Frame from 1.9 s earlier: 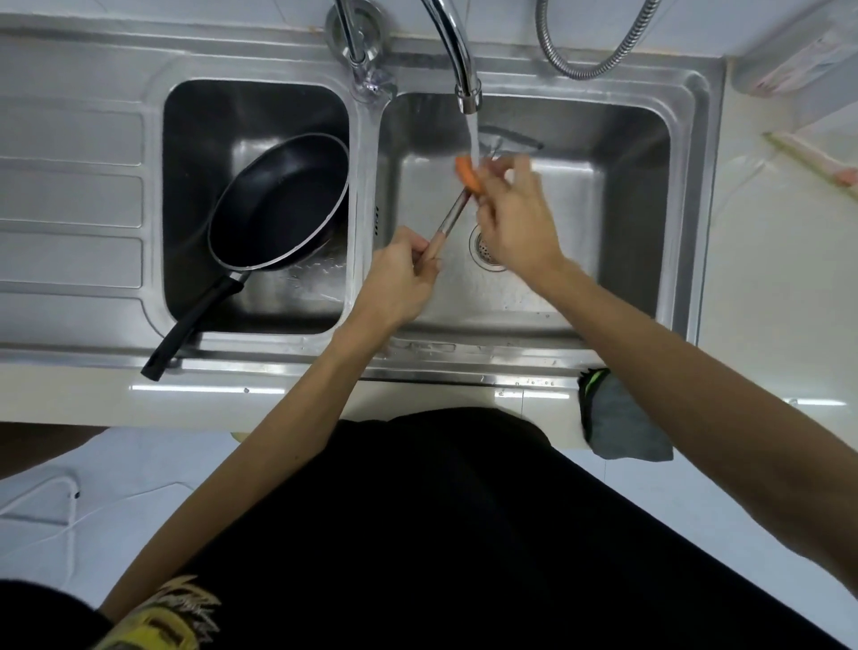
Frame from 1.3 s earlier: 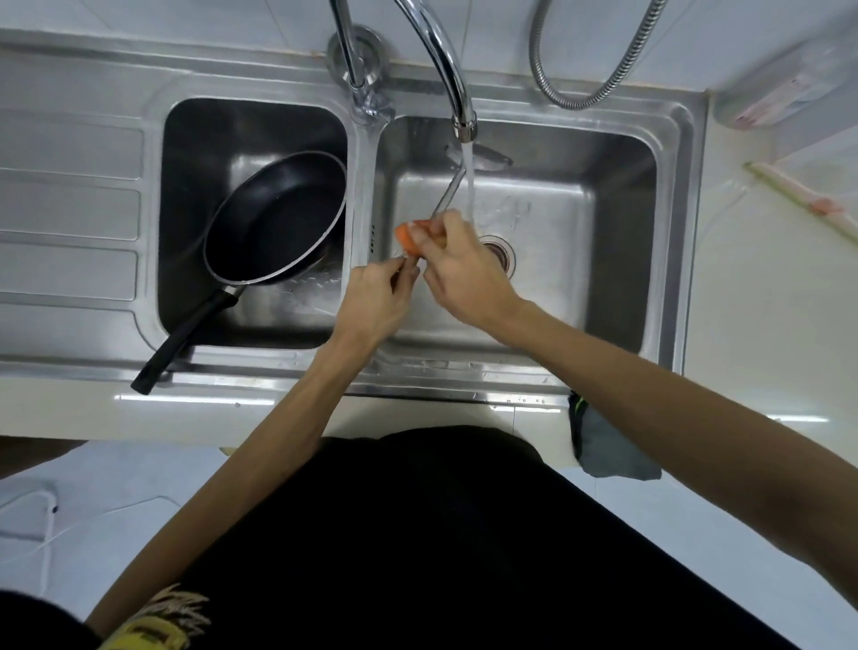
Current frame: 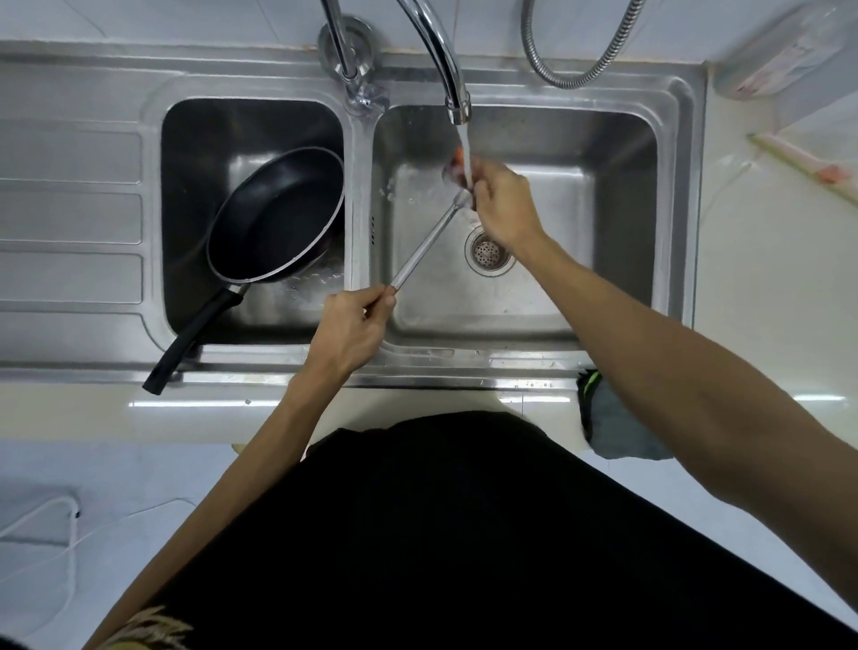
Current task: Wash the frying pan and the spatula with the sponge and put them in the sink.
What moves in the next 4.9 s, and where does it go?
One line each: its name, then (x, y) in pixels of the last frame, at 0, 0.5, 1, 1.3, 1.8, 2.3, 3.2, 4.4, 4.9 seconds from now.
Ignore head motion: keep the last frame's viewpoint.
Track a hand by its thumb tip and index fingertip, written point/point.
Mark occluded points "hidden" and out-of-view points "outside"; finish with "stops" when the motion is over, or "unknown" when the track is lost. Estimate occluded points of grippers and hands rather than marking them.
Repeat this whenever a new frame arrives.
metal spatula with wooden handle: (418, 255) (426, 240) (445, 208) (468, 203) (458, 227) (455, 237) (459, 235) (464, 209) (429, 247)
orange sponge: (460, 163) (458, 158) (435, 225) (437, 231) (522, 196) (705, 152) (712, 177) stops
chrome faucet lever: (371, 102) (371, 102) (371, 102) (371, 102) (371, 102) (371, 102) (371, 102) (367, 93) (372, 78)
left hand: (388, 292)/(394, 300) (402, 273)/(409, 285) (417, 258)/(416, 275) (428, 252)/(429, 276) (442, 248)/(438, 275) (442, 257)/(442, 279) (469, 226)/(487, 229) (370, 61)/(369, 78) (388, 186)/(388, 202)
right hand: (479, 181)/(456, 172) (481, 180)/(463, 154) (439, 247)/(421, 225) (448, 241)/(447, 229) (543, 214)/(521, 190) (720, 175)/(709, 168) (471, 200)/(460, 200) (462, 184)/(465, 184) (428, 230)/(424, 224)

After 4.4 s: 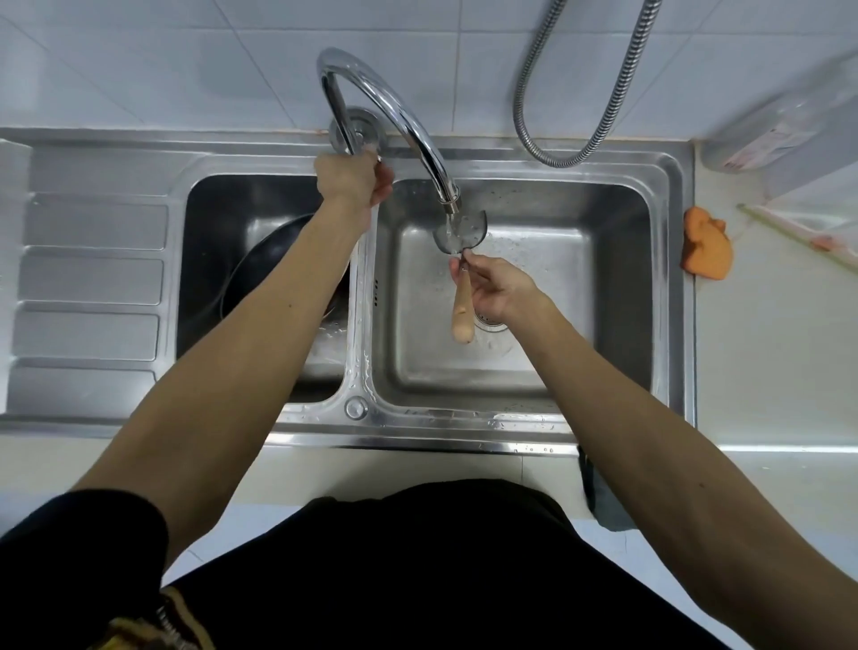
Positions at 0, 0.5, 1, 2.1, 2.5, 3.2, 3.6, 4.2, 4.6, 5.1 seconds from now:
metal spatula with wooden handle: (463, 275) (427, 312) (293, 331) (246, 312) (230, 309) (232, 316) stops
large black frying pan: (261, 268) (261, 268) (261, 268) (296, 274) (302, 277) (283, 278) stops
left hand: (374, 149)/(374, 162) (387, 263)/(387, 275) (284, 392)/(271, 377) (209, 343)/(212, 340) (206, 346)/(209, 318) (224, 374)/(225, 353) (270, 444)/(269, 413) (406, 482)/(400, 436) (661, 589)/(651, 536) (798, 555)/(791, 512)
right hand: (459, 255)/(461, 255) (426, 298)/(423, 293) (297, 310)/(289, 307) (238, 324)/(250, 298) (237, 327)/(247, 296) (257, 343)/(268, 320) (352, 440)/(364, 428) (464, 497)/(491, 461) (719, 647)/(731, 607) outside

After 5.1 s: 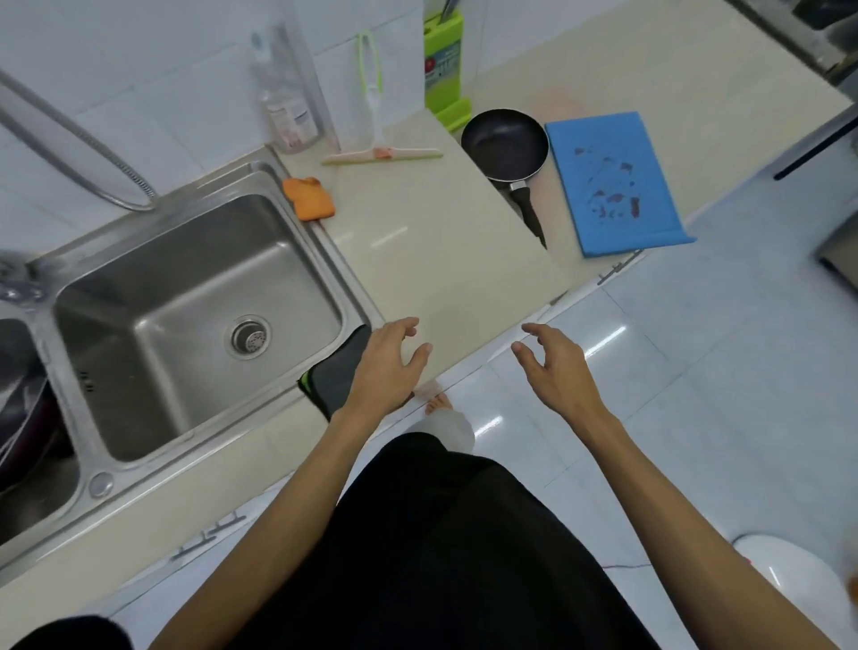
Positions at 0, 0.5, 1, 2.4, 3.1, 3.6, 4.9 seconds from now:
small black frying pan: (504, 146) (504, 146) (505, 144) (351, 219) (192, 263) (109, 301) (81, 330)
chrome faucet lever: (19, 284) (19, 284) (19, 284) (19, 284) (19, 284) (19, 284) outside
left hand: (425, 345)/(414, 322) (464, 275)/(445, 256) (484, 275)/(454, 252) (363, 310)/(399, 327) (211, 362)/(245, 375) (78, 409)/(104, 447) (40, 439)/(51, 472)
right hand: (518, 344)/(525, 328) (546, 226)/(549, 223) (529, 202)/(525, 211) (381, 310)/(394, 317) (216, 341)/(217, 342) (32, 354)/(46, 339) outside

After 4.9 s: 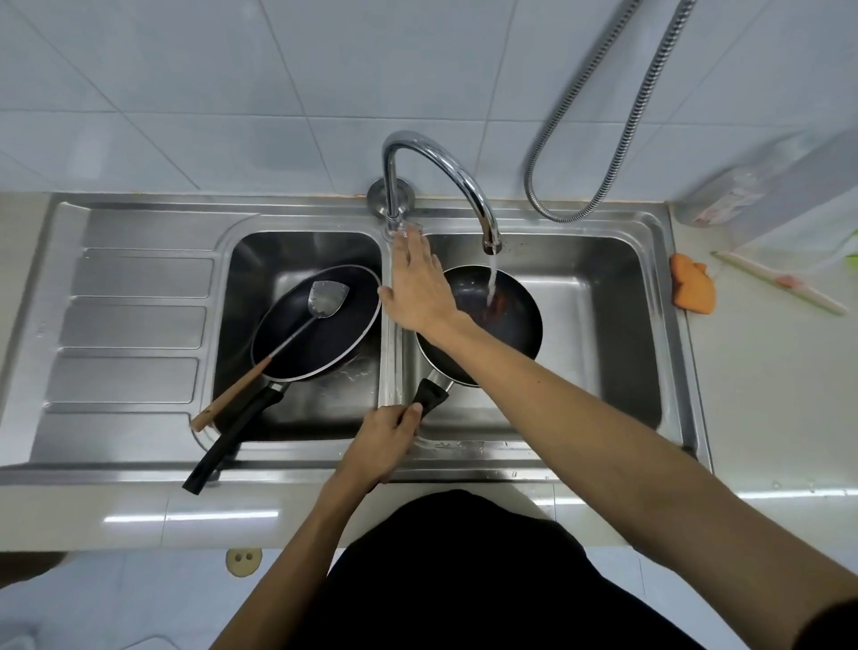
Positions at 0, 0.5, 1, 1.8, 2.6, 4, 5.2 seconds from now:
orange sponge: (692, 285) (692, 277) (645, 267) (457, 338) (461, 339) (488, 362) (457, 302)
small black frying pan: (488, 322) (503, 353) (528, 355) (514, 321) (488, 294) (499, 317) (501, 301)
left hand: (415, 403)/(412, 439) (440, 419)/(434, 455) (466, 422)/(461, 453) (458, 399)/(441, 433) (441, 377)/(428, 411) (447, 379)/(440, 407) (473, 362)/(470, 383)
right hand: (381, 286)/(401, 229) (656, 296)/(684, 279) (648, 277)/(660, 259) (474, 351)/(468, 341) (474, 345)/(469, 337) (511, 373)/(487, 354) (463, 306)/(464, 278)

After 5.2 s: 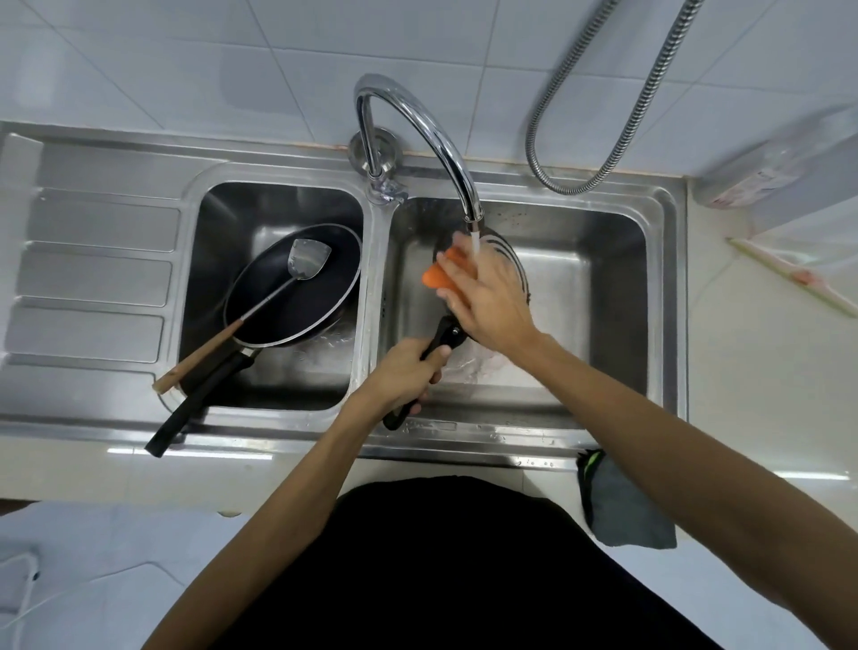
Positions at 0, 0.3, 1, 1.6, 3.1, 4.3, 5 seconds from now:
orange sponge: (440, 276) (444, 225) (460, 236) hidden (437, 224) (441, 240) (427, 242)
small black frying pan: (483, 281) (481, 279) (474, 279) (468, 298) (484, 294) (441, 282) (466, 258)
left hand: (446, 346)/(442, 367) (444, 350)/(440, 369) (439, 353)/(440, 373) (436, 368)/(438, 388) (436, 368)/(423, 390) (407, 344)/(425, 372) (429, 347)/(430, 380)
right hand: (441, 285)/(446, 253) (451, 232)/(445, 216) (470, 247)/(458, 233) (461, 247)/(470, 268) (440, 216)/(435, 221) (475, 259)/(440, 235) (433, 261)/(433, 215)

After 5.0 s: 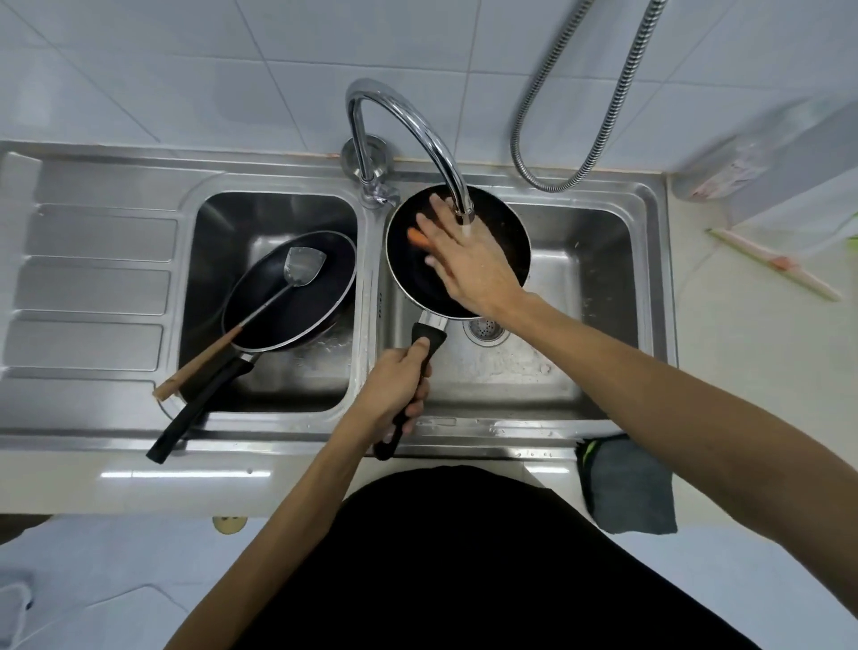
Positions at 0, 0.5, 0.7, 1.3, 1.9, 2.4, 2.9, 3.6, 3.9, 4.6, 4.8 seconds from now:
orange sponge: (420, 239) (496, 267) (473, 233) (424, 247) (445, 287) (464, 298) (457, 286) (574, 246) (620, 230) (703, 267) (703, 267)
small black frying pan: (459, 252) (459, 267) (476, 267) (460, 241) (444, 270) (465, 282) (479, 279) (473, 297) (483, 283) (482, 265) (469, 274)
left hand: (426, 339)/(428, 371) (430, 350)/(429, 385) (449, 352)/(446, 388) (437, 336)/(438, 371) (421, 347)/(419, 377) (435, 355)/(432, 384) (446, 374)/(428, 390) (438, 362)/(415, 384) (443, 348)/(425, 374) (433, 322)/(434, 349) (425, 329)/(428, 360)
right hand: (427, 257)/(424, 213) (450, 310)/(479, 261) (415, 270)/(440, 228) (387, 290)/(399, 253) (407, 313)/(428, 298) (425, 325)/(439, 309) (424, 334)/(428, 293) (496, 322)/(470, 308) (620, 253)/(609, 230) (578, 258)/(590, 233) (477, 285)/(477, 256)

